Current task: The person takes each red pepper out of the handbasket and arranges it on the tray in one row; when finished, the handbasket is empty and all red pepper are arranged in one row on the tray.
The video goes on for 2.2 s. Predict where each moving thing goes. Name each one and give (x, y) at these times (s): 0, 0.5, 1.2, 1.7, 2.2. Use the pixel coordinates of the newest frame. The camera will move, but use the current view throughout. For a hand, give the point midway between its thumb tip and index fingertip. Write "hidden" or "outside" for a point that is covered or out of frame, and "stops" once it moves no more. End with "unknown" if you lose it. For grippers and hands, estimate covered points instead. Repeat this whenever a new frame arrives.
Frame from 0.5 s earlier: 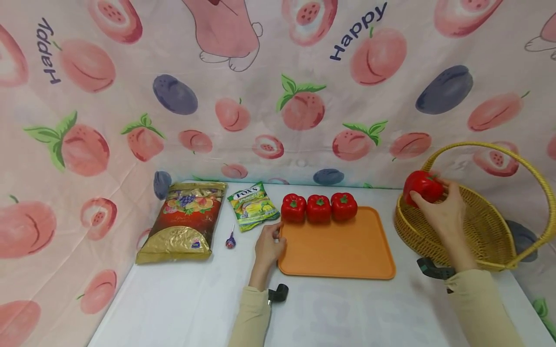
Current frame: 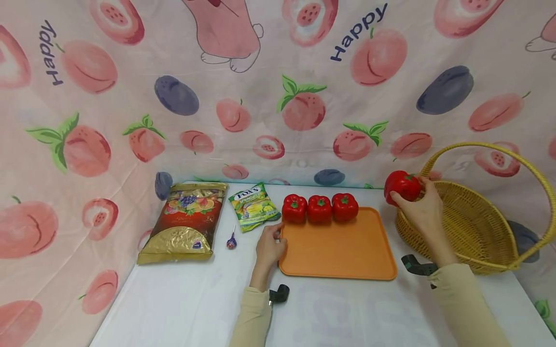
red bell pepper: (402, 188) (381, 192) (373, 198) (370, 203) (370, 207)
right hand: (408, 183) (383, 191) (375, 198) (373, 203) (373, 207)

